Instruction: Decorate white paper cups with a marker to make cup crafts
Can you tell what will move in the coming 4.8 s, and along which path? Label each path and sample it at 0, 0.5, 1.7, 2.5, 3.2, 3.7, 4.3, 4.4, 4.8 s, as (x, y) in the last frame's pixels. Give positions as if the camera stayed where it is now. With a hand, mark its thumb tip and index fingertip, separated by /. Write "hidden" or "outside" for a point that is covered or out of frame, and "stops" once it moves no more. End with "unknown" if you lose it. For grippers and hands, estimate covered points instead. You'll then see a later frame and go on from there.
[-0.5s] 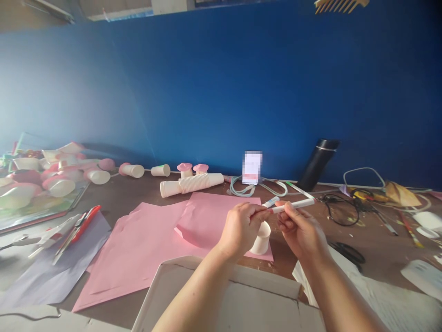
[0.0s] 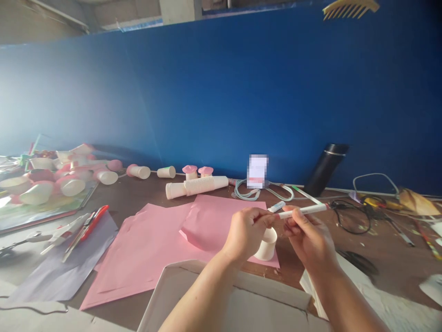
white marker with pink end: (303, 211) (302, 212) (301, 214) (301, 213) (302, 209) (298, 212) (311, 214) (322, 214) (314, 210)
left hand: (272, 215)/(276, 220) (269, 214)/(271, 222) (268, 217)/(265, 232) (273, 222)/(279, 231) (275, 222)/(272, 219) (273, 223)/(265, 226) (264, 214)/(264, 226) (255, 207)/(260, 222) (243, 218)/(241, 221)
right hand: (294, 210)/(287, 208) (290, 212)/(284, 208) (289, 216)/(281, 212) (288, 218)/(281, 213) (288, 210)/(283, 211) (288, 212)/(282, 215) (299, 215)/(292, 211) (305, 212)/(298, 207) (302, 207)/(295, 205)

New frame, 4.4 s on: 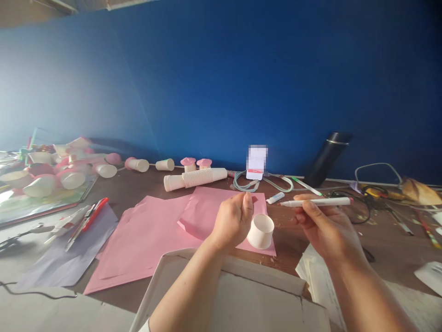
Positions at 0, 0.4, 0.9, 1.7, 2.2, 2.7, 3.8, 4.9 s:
white marker with pink end: (319, 202) (311, 199) (308, 200) (292, 211) (286, 214) (286, 214) (282, 215) (281, 217)
left hand: (251, 196)/(256, 212) (240, 208)/(239, 211) (253, 204)/(254, 202) (274, 232)/(268, 217) stops
right hand: (301, 201)/(295, 196) (299, 196)/(292, 194) (295, 199)/(291, 202) (281, 212)/(284, 221) (276, 217)/(282, 230) (275, 218)/(281, 231) (273, 218)/(278, 231) (273, 222)/(277, 234)

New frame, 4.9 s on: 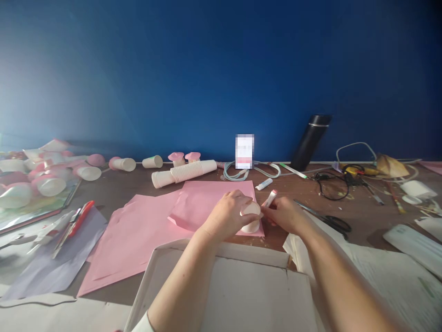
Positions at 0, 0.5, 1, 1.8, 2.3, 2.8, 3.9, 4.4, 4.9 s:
white marker with pink end: (269, 202) (269, 205) (274, 215) (272, 220) (273, 226) (270, 229) (263, 235) (257, 237) (255, 240)
right hand: (261, 207)/(266, 218) (261, 211)/(270, 224) (265, 223)/(268, 223) (265, 228)/(266, 231) (264, 231)/(270, 236) (260, 233)/(266, 238) (255, 239)/(250, 234) (252, 237)/(244, 232) (252, 233)/(242, 233)

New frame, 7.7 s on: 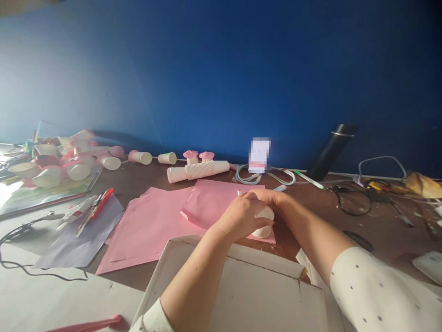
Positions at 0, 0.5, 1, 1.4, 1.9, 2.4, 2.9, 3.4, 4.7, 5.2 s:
white marker with pink end: hidden (241, 193) (246, 191) (254, 189) (264, 194) (276, 196) (284, 204) (290, 213) (300, 206) (307, 203)
white paper cup: (263, 221) (263, 222) (263, 222) (263, 222) (263, 223) (264, 223) (264, 222) (264, 222) (264, 223) (250, 184)
left hand: (273, 221)/(267, 216) (273, 222)/(268, 215) (273, 222)/(269, 213) (273, 223)/(268, 215) (273, 222)/(269, 213) (275, 220)/(267, 215) (275, 221)/(269, 213) (275, 222)/(270, 211) (274, 225)/(269, 209) (245, 182)/(238, 180)

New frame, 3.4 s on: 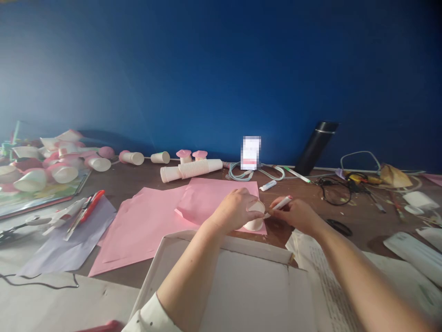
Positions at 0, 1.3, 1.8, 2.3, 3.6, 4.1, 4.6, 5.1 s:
white marker with pink end: (279, 206) (287, 198) (294, 195) (297, 193) (312, 184) (311, 183) (303, 182) (296, 181)
white paper cup: (255, 215) (255, 215) (241, 180) (219, 174) (264, 195) (270, 200) (270, 200) (275, 182)
left hand: (265, 213)/(260, 204) (264, 216)/(259, 202) (236, 178)/(230, 177) (221, 179)/(217, 183) (256, 206)/(253, 189) (265, 212)/(259, 194) (262, 209)/(261, 189) (246, 185)/(240, 174)
right hand: (269, 211)/(272, 212) (280, 196)/(279, 199) (287, 193)/(289, 197) (290, 190)/(291, 194) (305, 178)/(305, 181) (304, 178)/(304, 181) unknown

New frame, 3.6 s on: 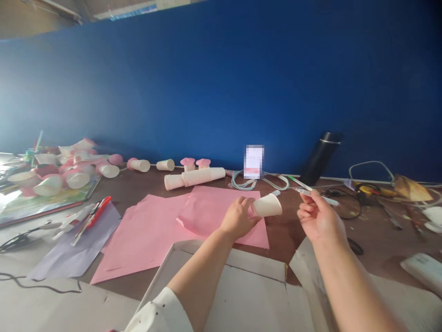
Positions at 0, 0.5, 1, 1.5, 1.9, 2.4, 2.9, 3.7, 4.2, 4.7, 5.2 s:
white marker with pink end: (317, 196) (315, 196) (307, 195) (300, 193) (293, 194) (300, 195) (301, 203) (295, 203) (291, 207) (262, 211) (269, 209)
white paper cup: (267, 206) (273, 211) (273, 212) (278, 194) (274, 193) (260, 188) (262, 204) (258, 193) (253, 193) (221, 184) (205, 189)
left hand: (259, 217)/(255, 199) (267, 224)/(262, 205) (264, 220)/(263, 200) (247, 196)/(242, 185) (258, 202)/(261, 204) (246, 194)/(249, 197) (249, 202)/(252, 204) (243, 193)/(250, 192) (240, 194)/(243, 188) (214, 191)/(213, 185) (203, 193)/(199, 193)

